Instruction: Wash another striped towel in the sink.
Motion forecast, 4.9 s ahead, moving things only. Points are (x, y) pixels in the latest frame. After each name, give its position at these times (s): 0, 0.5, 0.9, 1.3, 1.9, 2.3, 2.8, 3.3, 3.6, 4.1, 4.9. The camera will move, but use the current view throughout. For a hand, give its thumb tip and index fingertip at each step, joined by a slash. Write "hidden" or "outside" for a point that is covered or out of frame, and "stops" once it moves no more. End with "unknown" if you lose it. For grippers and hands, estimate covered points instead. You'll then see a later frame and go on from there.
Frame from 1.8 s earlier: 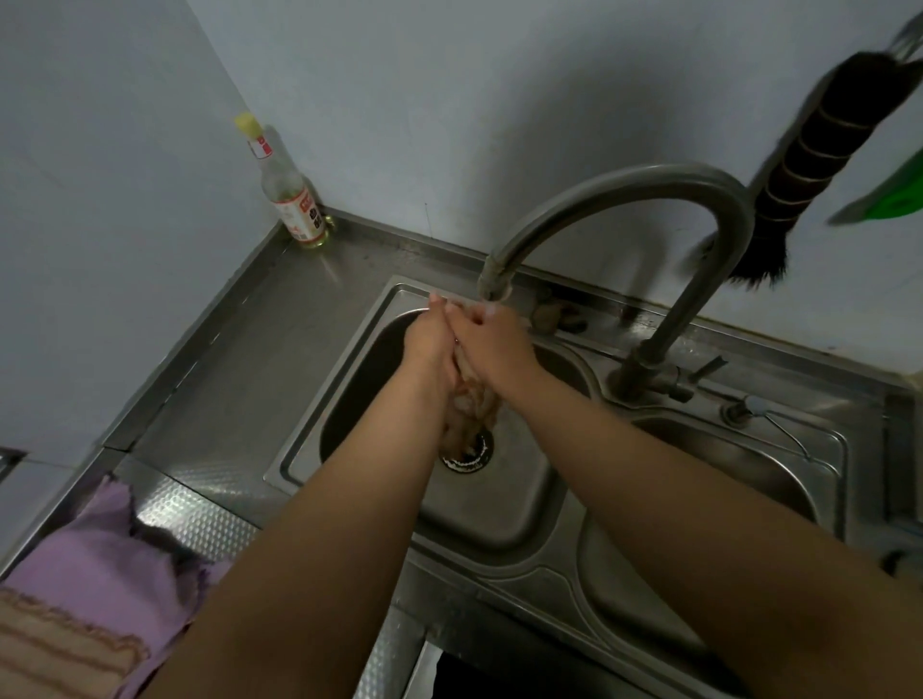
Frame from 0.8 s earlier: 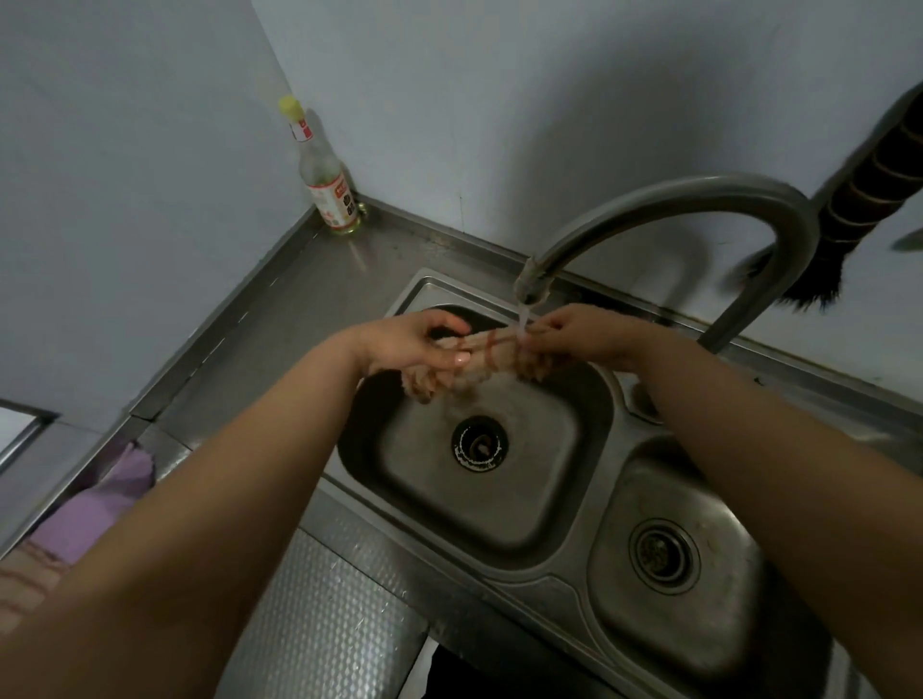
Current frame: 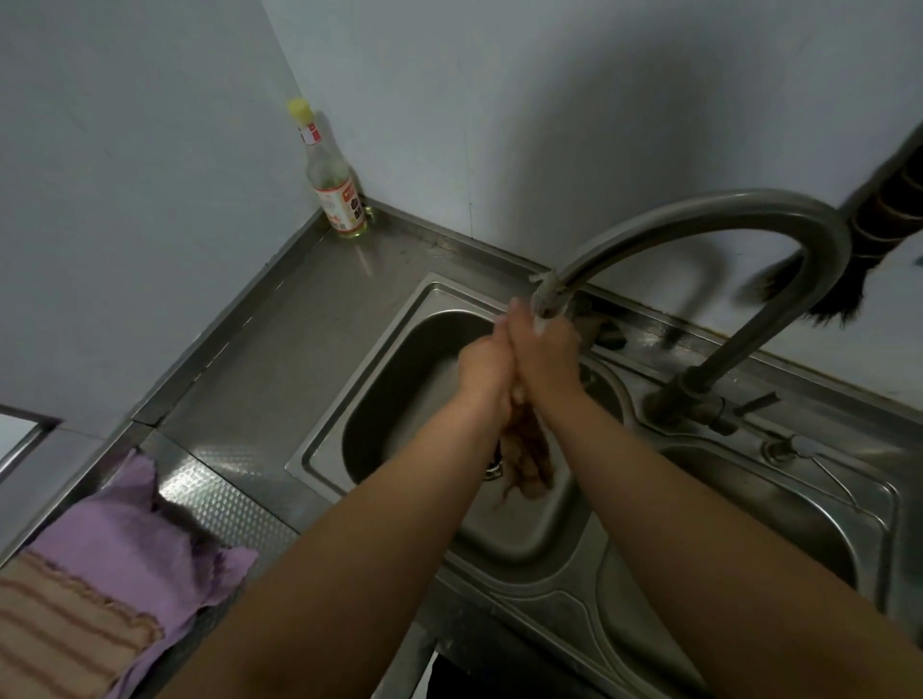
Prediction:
beige towel with orange stripes: (525, 440) (547, 400) (538, 371) (512, 407) (515, 422) (505, 381) (518, 377) (517, 408) (524, 408) (518, 367) (520, 410)
left hand: (508, 317)/(530, 337) (521, 328)/(546, 350) (521, 319)/(556, 354) (498, 327)/(527, 348) (508, 345)/(529, 354) (497, 342)/(517, 361) (503, 397)/(505, 408) (503, 323)/(527, 347) (506, 321)/(532, 337) (506, 334)/(532, 347) (505, 326)/(524, 344)
right hand: (514, 301)/(506, 331) (540, 305)/(534, 318) (558, 296)/(552, 323) (498, 324)/(499, 357) (513, 322)/(504, 349) (518, 338)/(518, 359) (551, 290)/(552, 294) (508, 319)/(507, 353) (522, 322)/(516, 353) (531, 323)/(521, 349) (509, 326)/(503, 355)

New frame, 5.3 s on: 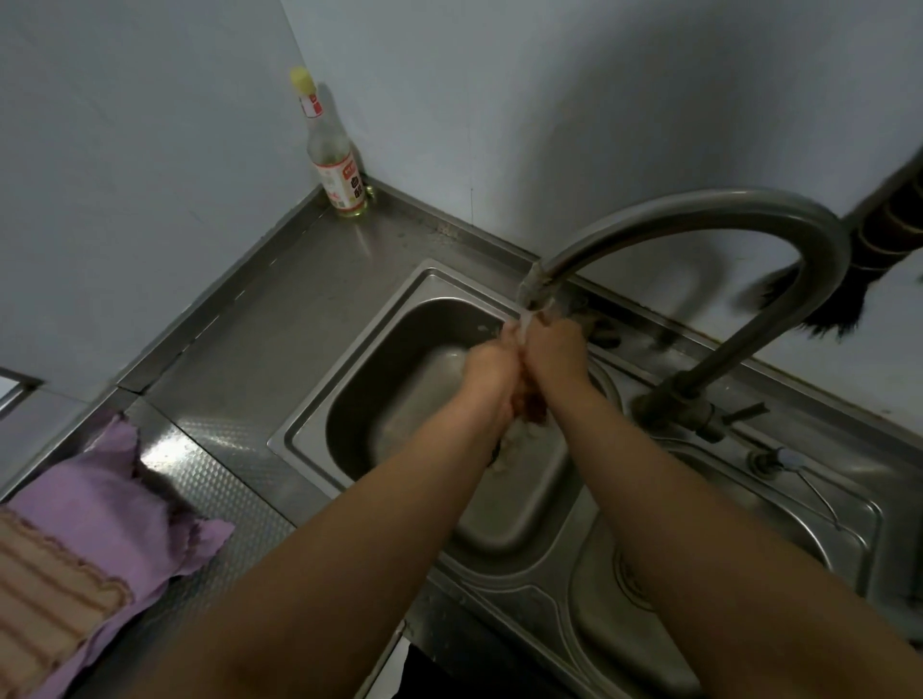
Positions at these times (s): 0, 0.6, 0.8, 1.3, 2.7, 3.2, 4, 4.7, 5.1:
beige towel with orange stripes: (528, 396) (520, 389) (474, 402) (479, 364) (467, 352) (475, 363) (489, 380) (493, 394) (496, 403)
left hand: (503, 316)/(529, 346) (463, 347)/(495, 390) (484, 342)/(503, 357) (485, 336)/(495, 338) (428, 342)/(445, 344) (423, 395)/(429, 352) (483, 356)/(499, 368) unknown
right hand: (522, 312)/(516, 333) (504, 322)/(501, 347) (479, 393)/(472, 378) (497, 373)/(500, 361) (515, 373)/(496, 349) (471, 327)/(441, 326) (537, 296)/(527, 317) (451, 365)/(428, 335) (511, 307)/(495, 329)

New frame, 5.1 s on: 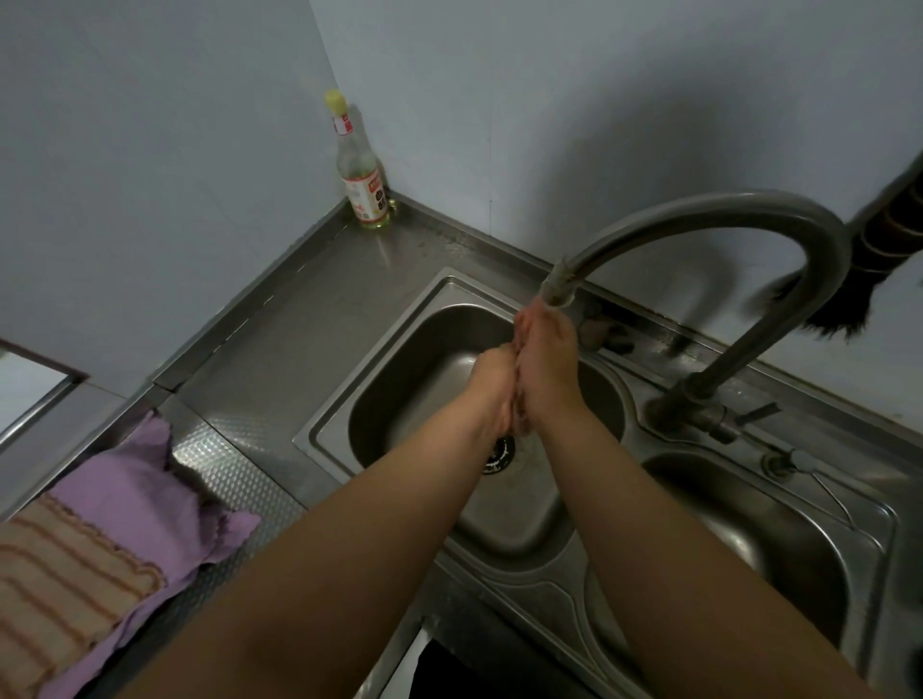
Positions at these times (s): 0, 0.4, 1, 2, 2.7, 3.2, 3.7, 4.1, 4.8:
beige towel with orange stripes: (518, 396) (515, 378) (506, 366) (501, 360) (511, 360) (517, 360) (532, 351) (526, 353) (516, 355)
left hand: (521, 346)/(540, 353) (518, 347)/(532, 366) (470, 381)/(483, 338) (514, 296)/(516, 324) (531, 332)/(545, 369) (474, 324)/(500, 340) (521, 319)/(536, 363) (520, 354)/(537, 341) (475, 332)/(503, 358)
right hand: (533, 305)/(518, 325) (552, 299)/(537, 314) (539, 349)/(538, 339) (494, 394)/(501, 367) (526, 290)/(516, 326) (550, 323)/(553, 350) (533, 319)/(533, 326) (512, 316)/(503, 316) (542, 310)/(526, 329)

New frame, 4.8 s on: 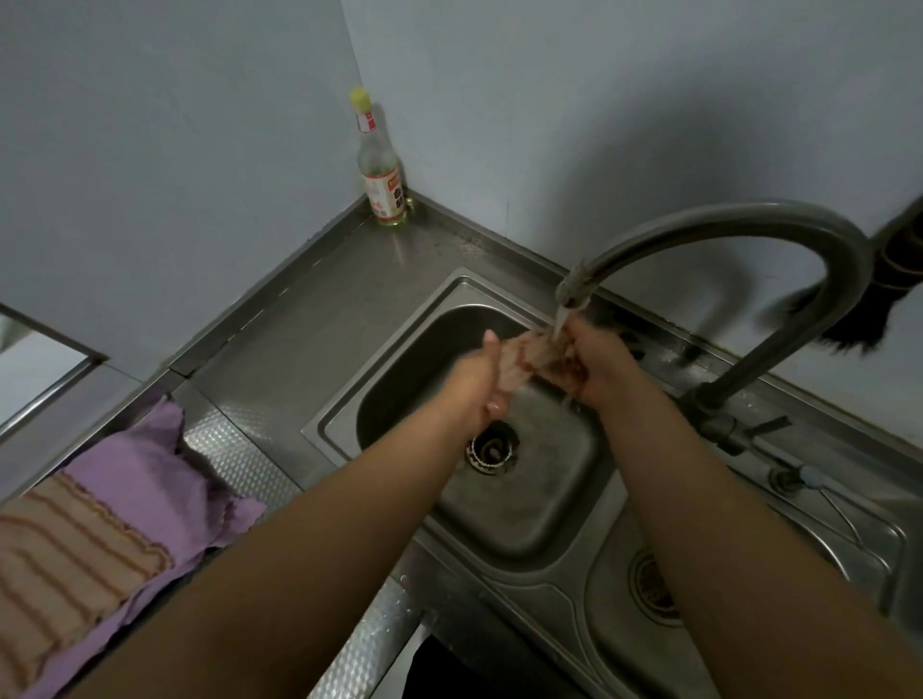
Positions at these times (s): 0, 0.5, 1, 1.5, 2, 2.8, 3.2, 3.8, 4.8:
beige towel with orange stripes: (528, 356) (530, 340) (535, 357) (540, 374) (618, 451) (545, 421) (554, 423) (553, 362) (505, 402)
metal faucet lever: (770, 425) (770, 425) (770, 425) (770, 425) (770, 425) (790, 434) (787, 441) stops
left hand: (488, 331)/(515, 359) (500, 306)/(498, 312) unknown
right hand: (556, 312)/(539, 331) (557, 330)/(548, 336) (529, 306)/(511, 331) (558, 313)/(557, 329) (736, 449)/(787, 449) (762, 430)/(788, 421) (707, 386)/(743, 358) (580, 270)/(577, 252) (519, 372)/(522, 350)

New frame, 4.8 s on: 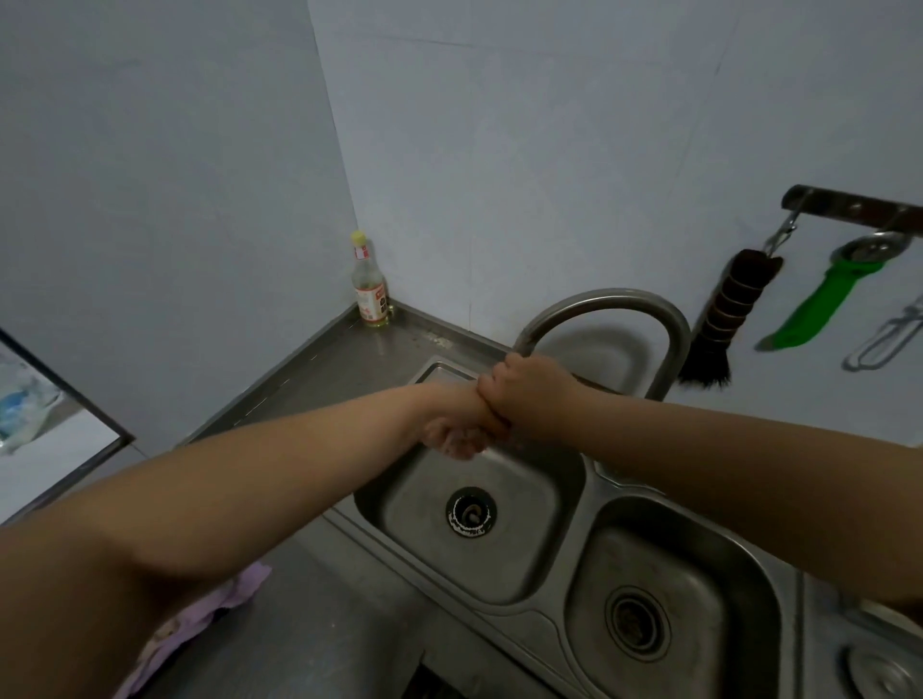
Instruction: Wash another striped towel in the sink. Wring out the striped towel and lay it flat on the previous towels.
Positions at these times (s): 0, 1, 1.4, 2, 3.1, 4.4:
beige towel with orange stripes: (483, 421) (499, 396) hidden hidden (454, 418) outside
left hand: (506, 434)/(505, 431) (519, 429)/(500, 430) (535, 474)/(529, 477) (505, 425)/(519, 401) (447, 369)/(438, 399) outside
right hand: (491, 400)/(491, 387) (513, 439)/(493, 368) (514, 433)/(515, 422) (492, 461)/(491, 448) (484, 377)/(477, 386) outside

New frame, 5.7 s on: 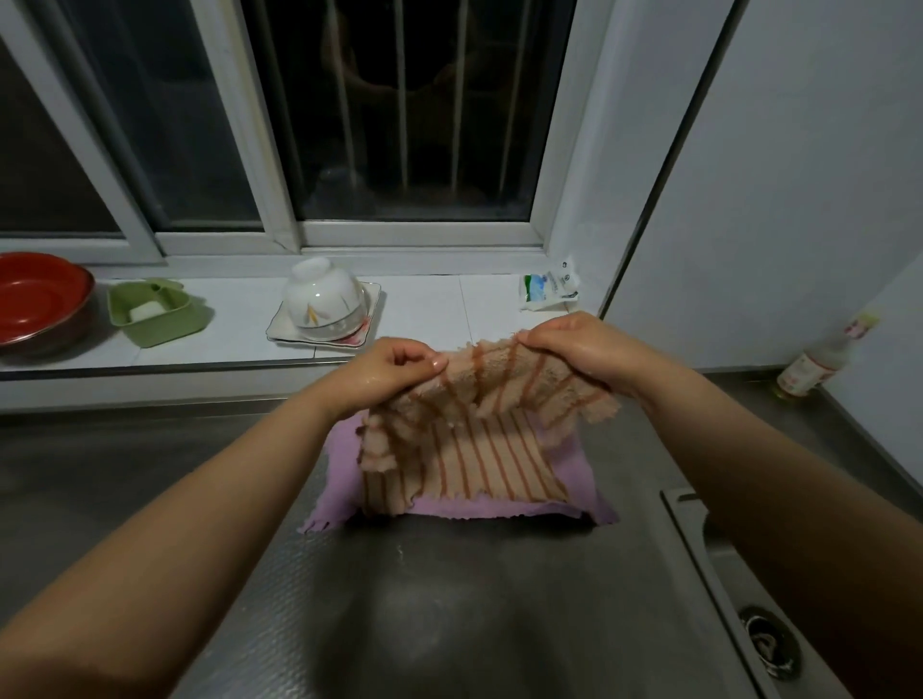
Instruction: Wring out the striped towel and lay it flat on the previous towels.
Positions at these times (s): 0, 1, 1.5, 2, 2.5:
beige towel with orange stripes: (483, 386) (447, 428) (448, 435) stops
left hand: (451, 357)/(447, 378) (425, 467)/(433, 453) (385, 460)/(372, 456) (364, 476)/(344, 488) (353, 490)/(353, 494)
right hand: (515, 332)/(514, 354) (482, 453)/(487, 432) (498, 477)/(499, 471) (530, 476)/(545, 482) (542, 485)/(548, 489)

